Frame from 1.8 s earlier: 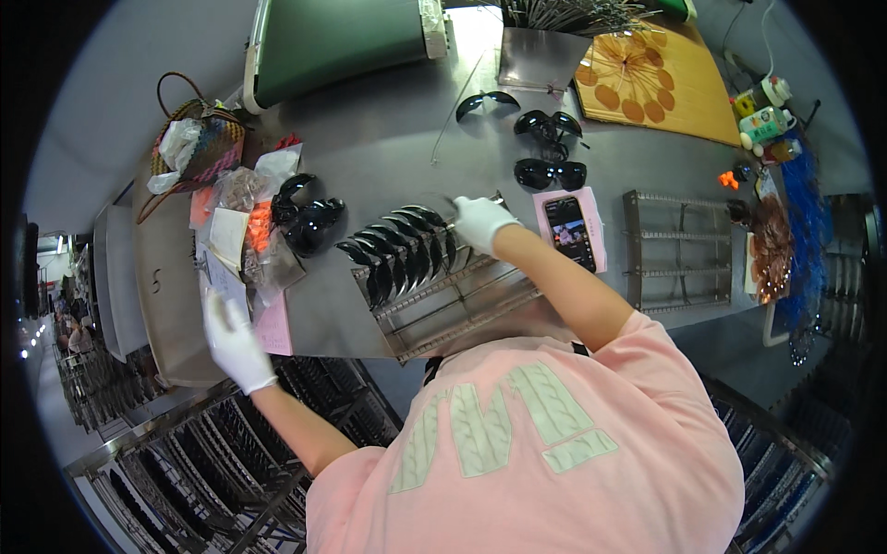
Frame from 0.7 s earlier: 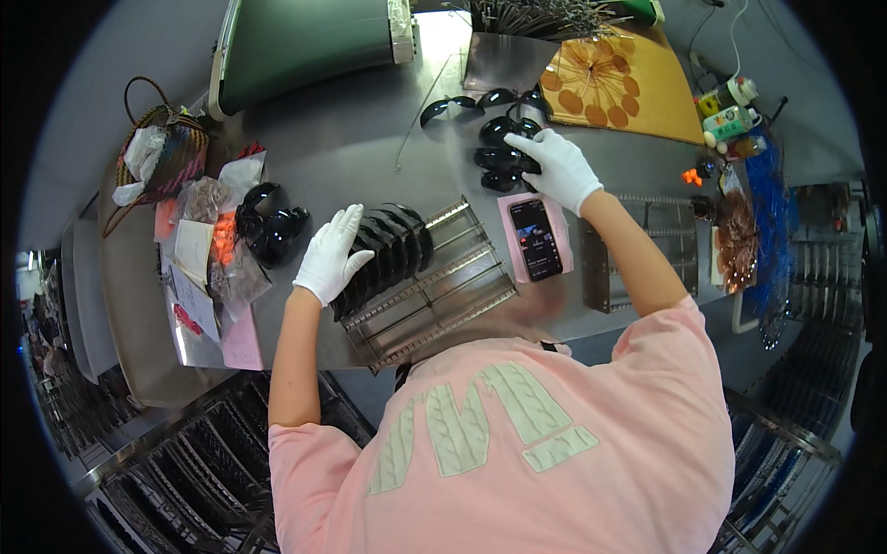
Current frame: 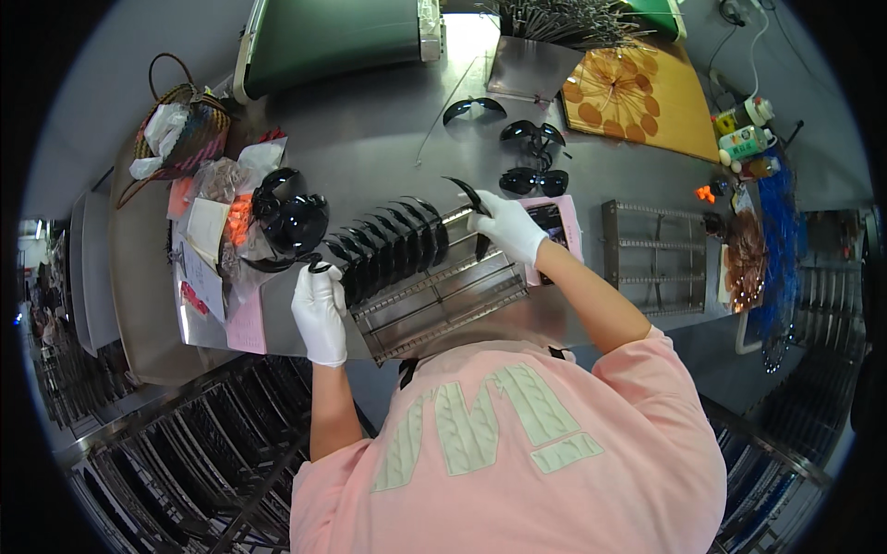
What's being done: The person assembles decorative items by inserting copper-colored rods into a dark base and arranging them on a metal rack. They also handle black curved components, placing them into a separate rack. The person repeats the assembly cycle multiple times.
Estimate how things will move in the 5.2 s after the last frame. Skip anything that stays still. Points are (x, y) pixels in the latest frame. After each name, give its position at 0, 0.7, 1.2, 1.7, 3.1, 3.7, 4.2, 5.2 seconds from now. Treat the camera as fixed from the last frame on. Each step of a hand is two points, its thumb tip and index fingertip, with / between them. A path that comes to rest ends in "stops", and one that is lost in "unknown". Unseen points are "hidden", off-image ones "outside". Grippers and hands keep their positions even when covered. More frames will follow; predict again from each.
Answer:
black curved visor lens: (477, 213) (445, 221) (437, 224) stops
black curved visor lens: (284, 255) (337, 241) (431, 330) (469, 214) (447, 218) stops
black curved visor lens: (534, 181) (534, 181) (534, 181) (534, 181) (451, 333) (479, 195) (459, 202) (459, 202)
black curved visor lens: (532, 134) (532, 134) (532, 134) (532, 134) (339, 271) (295, 327) (391, 354) (383, 341)
left hand: (328, 263)/(342, 267) (363, 279)/(369, 280) (379, 305)/(387, 295) (169, 313)/(148, 303) (380, 310)/(387, 305) (325, 340)/(343, 338) (369, 346)/(382, 346) (371, 325)/(365, 308)
right hand: (469, 224)/(457, 206) (446, 223)/(457, 208) (442, 283)/(414, 266) (468, 208)/(475, 206) (481, 296)/(449, 291) (482, 195)/(490, 205) (399, 361)/(373, 341) (417, 330)/(427, 326)

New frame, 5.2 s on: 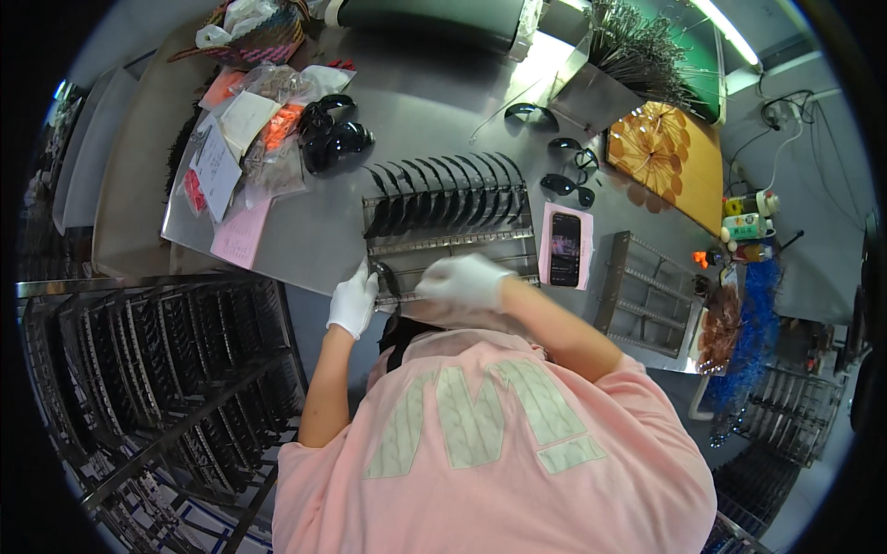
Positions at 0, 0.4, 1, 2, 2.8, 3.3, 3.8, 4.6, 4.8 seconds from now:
black curved visor lens: (388, 288) (406, 276) stops
black curved visor lens: (567, 188) (565, 187) (464, 274) (421, 274) stops
black curved visor lens: (574, 150) (575, 152) (305, 221) (457, 268) (442, 270) (435, 271) stops
thin metal wire rod: hidden hidden hidden hidden hidden (677, 59) (554, 95) (365, 194) (375, 195)
left hand: (373, 274)/(369, 258) (378, 260)/(370, 251) (347, 247)/(348, 243) (308, 278)/(332, 283) (430, 299)/(431, 253) (409, 281)/(407, 244) (419, 145)/(405, 69) (325, 196)/(332, 194) (335, 194)/(343, 192)
right hand: (428, 286)/(433, 288) (576, 190)/(574, 172) (449, 260)/(437, 238) (446, 264)/(442, 244) (488, 232)/(488, 235) (681, 50)/(682, 56) (478, 290)/(423, 249) (439, 197)/(403, 177) (440, 197)/(401, 177)

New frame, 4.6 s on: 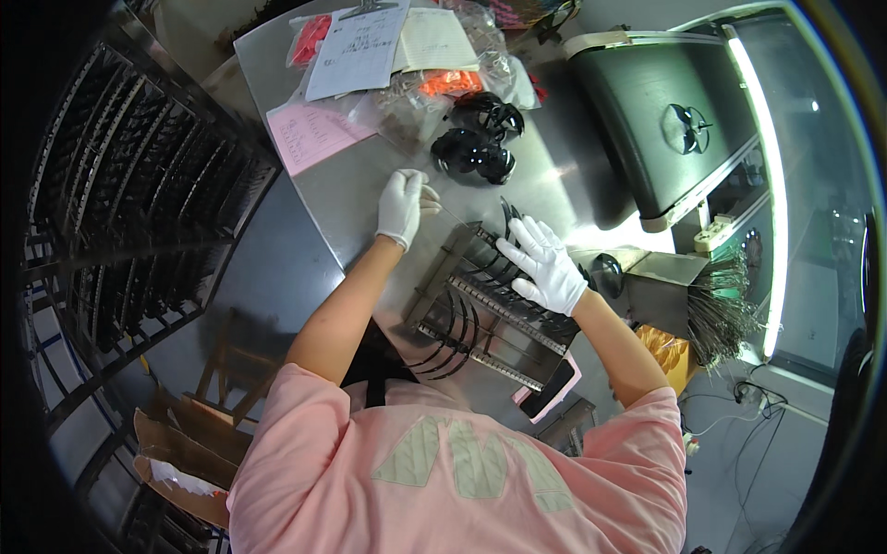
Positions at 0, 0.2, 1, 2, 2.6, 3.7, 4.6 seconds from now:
metal rack with black lenses: (492, 312) (492, 312) (492, 312) (510, 316) (498, 310) (510, 313) (510, 313)
black curved visor lens: (675, 129) (675, 129) (675, 129) (675, 129) (675, 129) (479, 366) (494, 372)
black curved visor lens: (700, 129) (700, 129) (700, 129) (700, 129) (700, 129) (402, 218) (468, 330)
left hand: (417, 176)/(422, 179) (427, 185)/(435, 189) (416, 174)/(424, 177) (466, 226)/(458, 224) (451, 247)/(454, 213) (438, 314)/(435, 327) (437, 386)/(439, 354)
right hand: (513, 282)/(503, 240) (513, 284)/(503, 239) (545, 289)/(538, 260) (571, 292)/(578, 259) (613, 218)/(622, 202) (484, 363)/(486, 339) (527, 381)/(530, 368)

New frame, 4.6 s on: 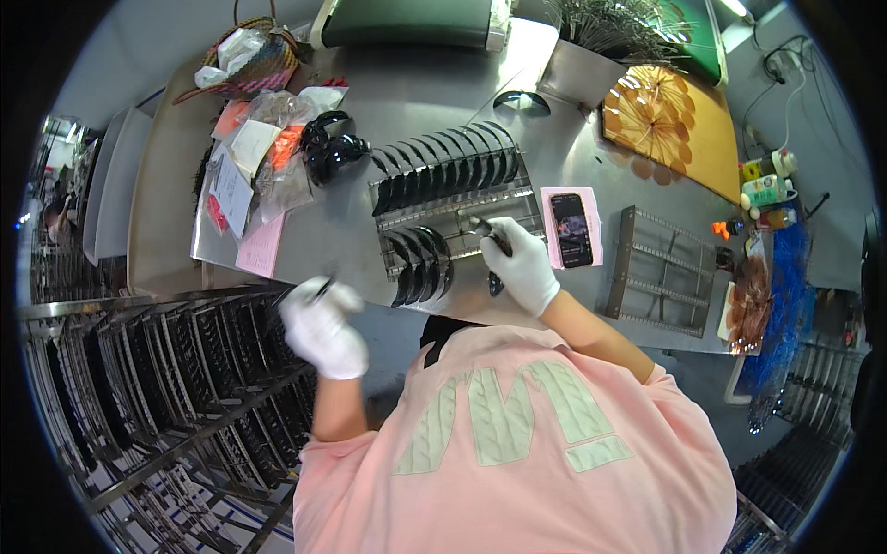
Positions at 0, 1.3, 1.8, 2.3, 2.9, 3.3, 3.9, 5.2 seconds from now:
amber lens wheel with copper-colored spokes: (663, 25) (663, 25) (665, 76) (787, 242) (814, 301) (763, 263) (707, 294) (822, 321)
left hand: (316, 298)/(323, 281) (659, 300)/(660, 274) (651, 300)/(650, 287) (722, 251)/(699, 190) (725, 290)/(736, 240) (685, 267)/(655, 200) (646, 284)/(616, 218) (773, 287)/(788, 273)
right hand: (481, 244)/(477, 233) (662, 130)/(660, 126) (658, 93)/(661, 96) (709, 280)/(708, 271) (730, 266)/(720, 257) (690, 206)/(693, 191) (719, 184)/(707, 190) (726, 332)/(693, 344)

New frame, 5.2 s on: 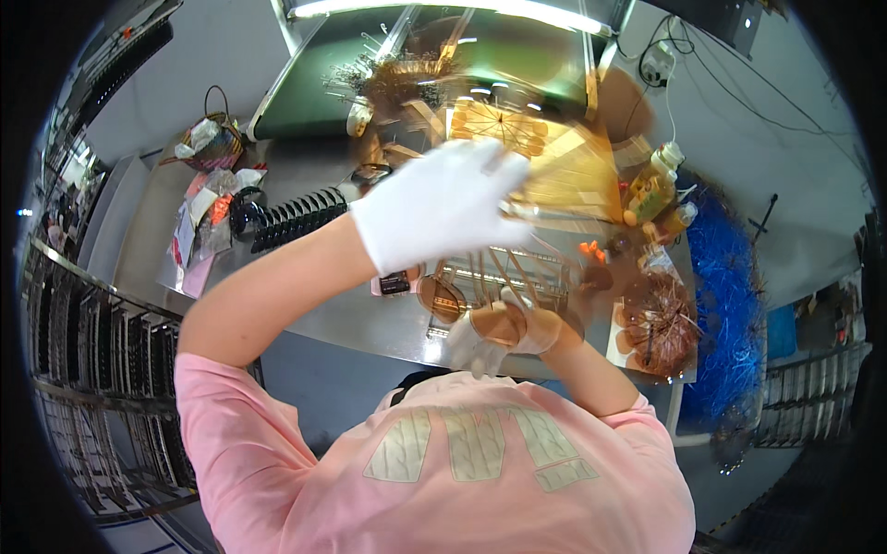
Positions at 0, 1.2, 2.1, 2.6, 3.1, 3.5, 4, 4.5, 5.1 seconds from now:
amber lens wheel with copper-colored spokes: (506, 201) (495, 151) (538, 181) (506, 138) (485, 151) (555, 171) (542, 189) (546, 201) (519, 180)
stack of brown lenses: (496, 324) (478, 275) (482, 272) (490, 241) (503, 225) (534, 256) (528, 314) (499, 310) (487, 304)
left hand: (495, 226)/(502, 200) (490, 211)/(515, 155) (551, 233)/(549, 172) (541, 166)/(522, 128) (520, 152)/(503, 131) (501, 179)/(519, 112) (539, 192)/(632, 233) (547, 195)/(639, 218) (522, 214)/(580, 125)
right hand: (490, 310)/(455, 329) (460, 286)/(458, 265) (475, 240)/(454, 236) (484, 215)/(471, 208) (491, 206)/(485, 195) (536, 253)/(507, 257) (514, 318)/(489, 313) (500, 297)/(465, 290) (500, 281)/(458, 280)

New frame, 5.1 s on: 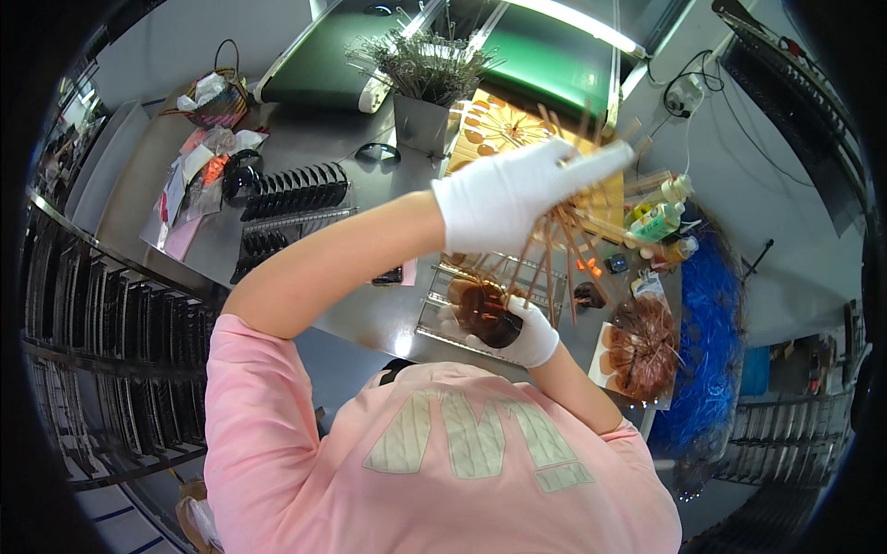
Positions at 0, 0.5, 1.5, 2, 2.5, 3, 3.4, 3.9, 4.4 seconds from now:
amber lens wheel with copper-colored spokes: (557, 201) (523, 169) (565, 231) (431, 123) hidden hidden hidden hidden hidden
stack of brown lenses: (488, 314) (497, 288) (474, 300) (530, 305) (616, 337) (465, 331) (438, 288) (471, 320) (472, 320)
small stack of brown lenses: hidden hidden hidden hidden hidden hidden (485, 259) (458, 235) (506, 256)
left hand: (544, 231)/(626, 154) (536, 210)/(561, 104) (558, 277)/(572, 174) (416, 128)/(458, 106) (573, 333)/(588, 308) (458, 358)/(469, 349) (457, 300)/(465, 315) (453, 316)/(467, 304) (455, 316)/(463, 308)
right hand: (507, 294)/(460, 284) (477, 302)/(484, 261) (468, 284)/(459, 263) (511, 315)/(530, 283) (592, 339)/(615, 311) (469, 357)/(474, 293) (491, 259)/(496, 242) (451, 249)/(448, 228) (507, 276)/(512, 241)

